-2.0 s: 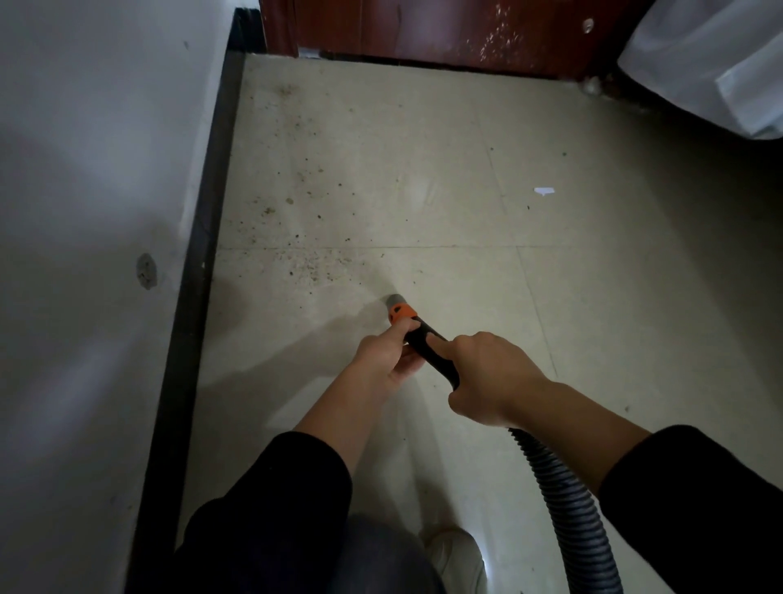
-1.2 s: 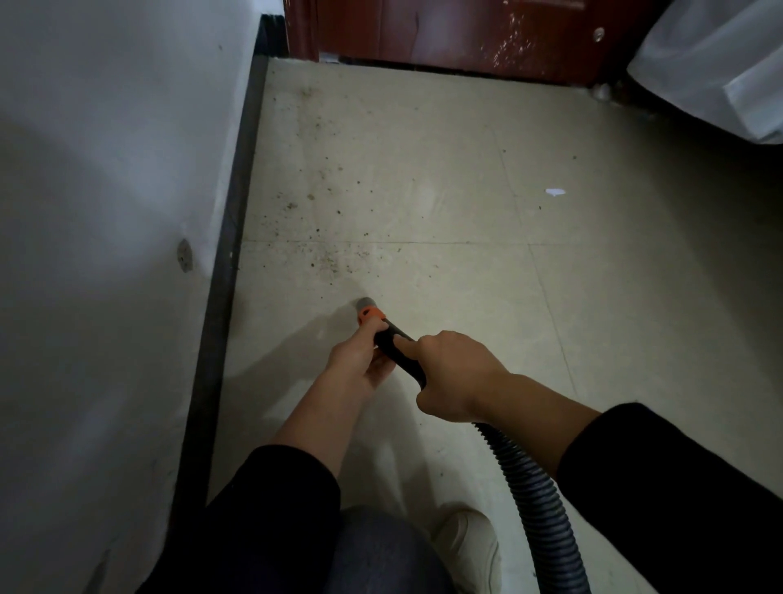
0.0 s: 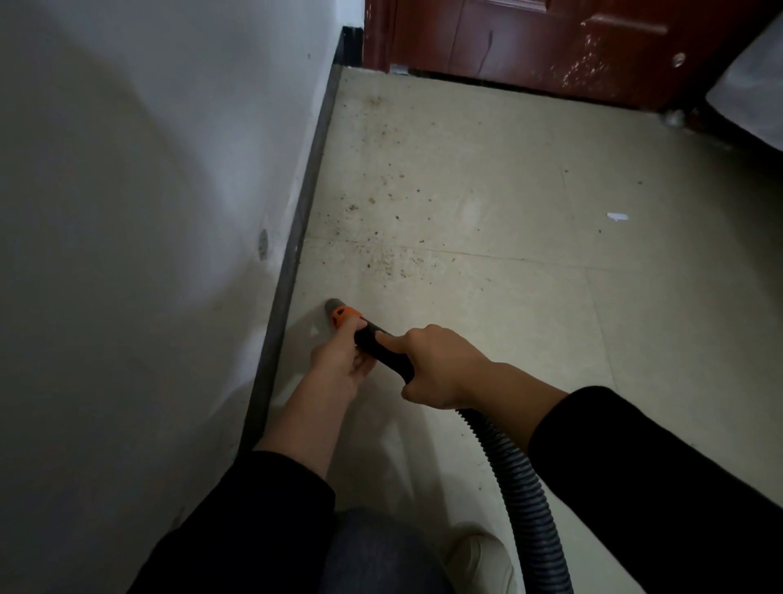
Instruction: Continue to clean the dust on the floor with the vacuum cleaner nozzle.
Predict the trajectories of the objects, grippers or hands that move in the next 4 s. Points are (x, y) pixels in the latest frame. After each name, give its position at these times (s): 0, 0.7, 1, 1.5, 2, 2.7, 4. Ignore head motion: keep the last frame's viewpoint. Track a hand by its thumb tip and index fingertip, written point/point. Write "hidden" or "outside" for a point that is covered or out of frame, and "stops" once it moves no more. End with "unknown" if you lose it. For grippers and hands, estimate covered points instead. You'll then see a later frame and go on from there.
vacuum nozzle with orange collar and ribbed hose: (384, 352) (356, 337) (391, 339) (445, 341) (448, 332) (383, 322) (360, 309)
left hand: (366, 323)/(368, 332) (342, 313)/(348, 320) (376, 305)/(375, 317) (430, 311)/(430, 321) (435, 301)/(433, 312) (372, 292)/(370, 303) (352, 284)/(354, 291)
right hand: (402, 372)/(368, 324) (372, 356)/(350, 320) (407, 358)/(383, 319) (461, 362)/(438, 323) (464, 351)/(444, 314) (395, 342)/(375, 304) (370, 325)/(356, 279)

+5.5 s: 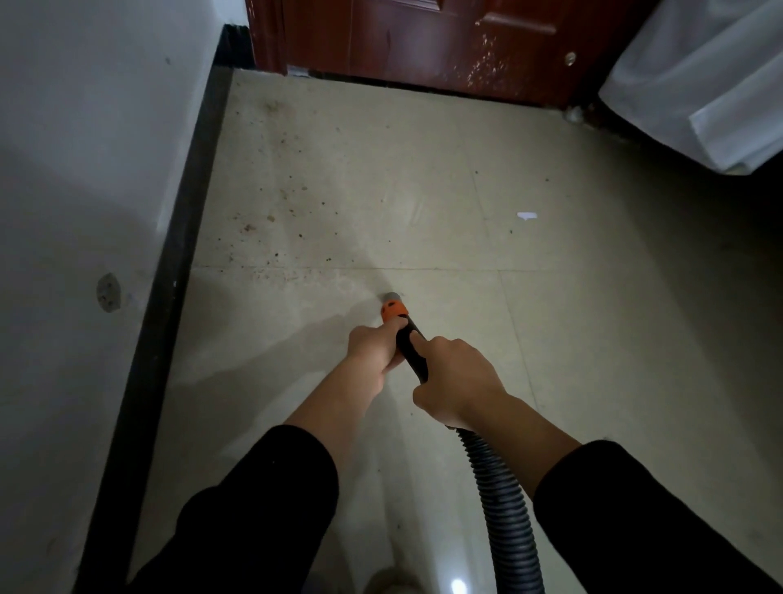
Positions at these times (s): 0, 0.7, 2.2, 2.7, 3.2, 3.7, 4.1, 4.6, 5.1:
vacuum nozzle with orange collar and ribbed hose: (414, 354) (387, 296) (338, 296) (297, 292) (256, 289) (230, 287) (235, 275) (287, 281) (320, 279)
left hand: (404, 323)/(397, 335) (373, 271)/(365, 284) (312, 275)/(317, 286) (272, 272)/(278, 279) (236, 272)/(244, 276) (212, 268)/(218, 273) (220, 255)/(228, 262) (273, 257)/(281, 266) (304, 255)/(312, 263)
right hand: (425, 378)/(410, 340) (407, 312)/(384, 282) (355, 307)/(308, 266) (314, 300)/(281, 270) (274, 293)/(246, 271) (239, 288)/(213, 264) (236, 279)/(221, 255) (292, 287)/(276, 261) (330, 286)/(313, 260)

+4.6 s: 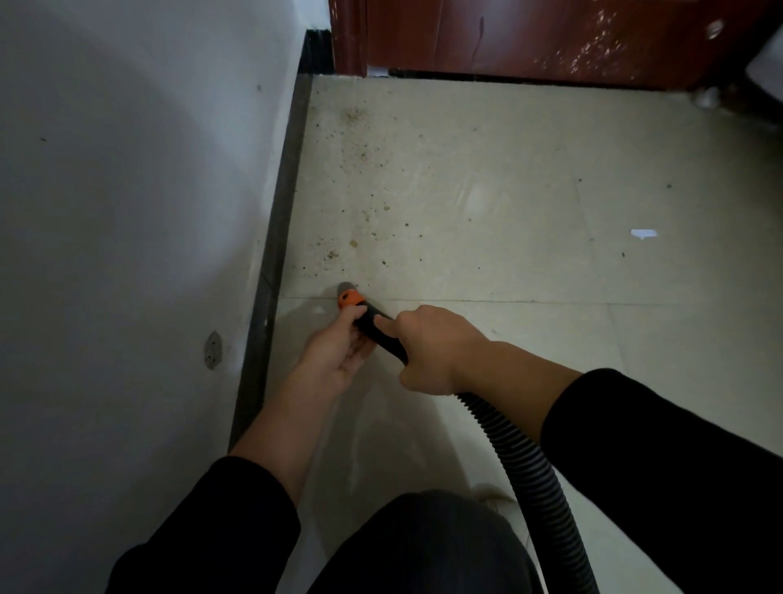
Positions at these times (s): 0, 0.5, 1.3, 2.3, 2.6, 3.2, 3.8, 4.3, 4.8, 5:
vacuum nozzle with orange collar and ribbed hose: (384, 338) (418, 335) (361, 314) (340, 298) (363, 298) (418, 308) (485, 313) (505, 295) (495, 260) (521, 253)
left hand: (367, 307)/(373, 313) (399, 303)/(405, 310) (344, 289)/(351, 296) (325, 272)/(334, 279) (348, 272)/(357, 278) (406, 278)/(410, 286) (475, 281)/(479, 292) (485, 265)/(487, 277) (475, 237)/(476, 250) (504, 231)/(500, 245)
right hand: (395, 355)/(375, 319) (435, 354)/(412, 317) (375, 326)/(353, 295) (349, 314)/(336, 287) (373, 315)/(369, 294) (432, 328)/(427, 303) (507, 335)/(502, 315) (531, 313)/(503, 280) (524, 274)/(498, 248) (557, 265)/(531, 243)

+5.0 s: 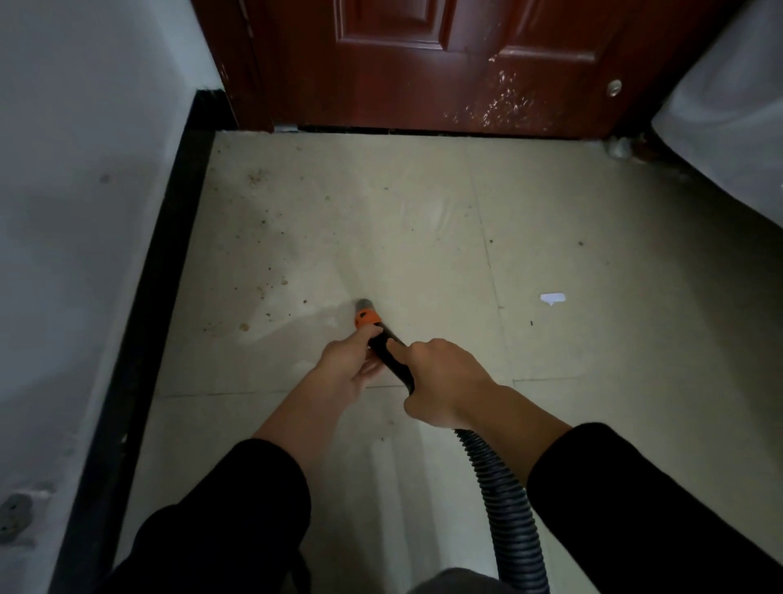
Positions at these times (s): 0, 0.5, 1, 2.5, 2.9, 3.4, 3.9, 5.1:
vacuum nozzle with orange collar and ribbed hose: (393, 360) (405, 365) (335, 353) (194, 379) (202, 364) (244, 351) (263, 335) (273, 328)
left hand: (381, 330)/(383, 340) (389, 334)/(392, 345) (317, 323)/(321, 336) (183, 346)/(190, 357) (197, 334)/(209, 344) (241, 321)/(251, 331) (256, 305)/(267, 316) (263, 297)/(274, 309)
right hand: (417, 386)/(397, 355) (428, 387)/(399, 350) (350, 373)/(324, 336) (191, 396)/(174, 363) (196, 382)/(186, 352) (229, 375)/(226, 338) (257, 355)/(249, 327) (271, 343)/(253, 305)

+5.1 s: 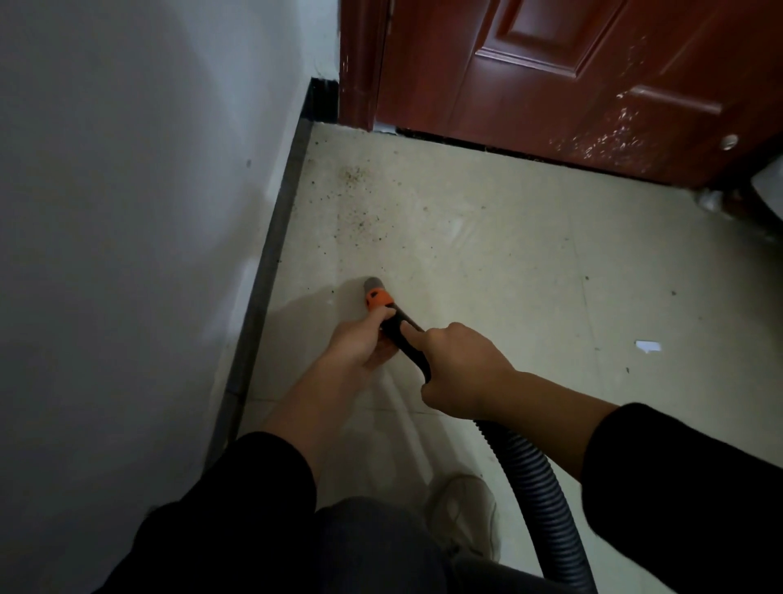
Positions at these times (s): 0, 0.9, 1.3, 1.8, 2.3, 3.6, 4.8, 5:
vacuum nozzle with orange collar and ribbed hose: (409, 348) (332, 360) (329, 363) (370, 344) (365, 303) (407, 298) (492, 326) (494, 318)
left hand: (392, 311)/(395, 323) (315, 322)/(324, 333) (311, 326)/(320, 337) (352, 308)/(357, 323) (353, 263)/(353, 284) (396, 269)/(395, 284) (477, 294)/(475, 308) (482, 287)/(478, 299)
right hand: (425, 368)/(400, 323) (345, 382)/(321, 337) (343, 388)/(319, 343) (389, 364)/(361, 323) (381, 317)/(357, 279) (422, 316)/(400, 267) (516, 346)/(491, 296) (515, 340)/(495, 288)

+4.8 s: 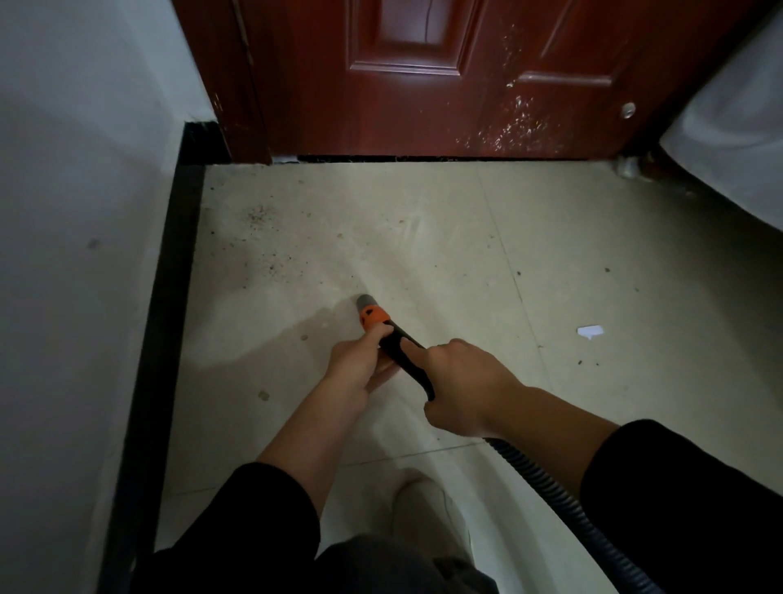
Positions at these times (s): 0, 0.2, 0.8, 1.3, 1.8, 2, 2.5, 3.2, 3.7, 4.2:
vacuum nozzle with orange collar and ribbed hose: (407, 363) (409, 353) (391, 389) (414, 410) (383, 378) (379, 385) (310, 430) (350, 377) (421, 312) (403, 307)
left hand: (390, 328)/(394, 342) (394, 319)/(396, 330) (371, 355)/(377, 365) (387, 375)/(394, 387) (363, 342)/(367, 352) (355, 349)/(360, 358) (283, 397)/(293, 402) (326, 343)/(336, 352) (397, 283)/(395, 302) (379, 281)/(379, 298)
right hand: (428, 385)/(396, 334) (428, 378)/(401, 323) (417, 415)/(374, 357) (441, 433)/(386, 372) (401, 405)/(370, 357) (399, 409)/(358, 354) (332, 450)/(276, 398) (368, 400)/(327, 349) (448, 328)/(407, 289) (433, 321)/(384, 281)

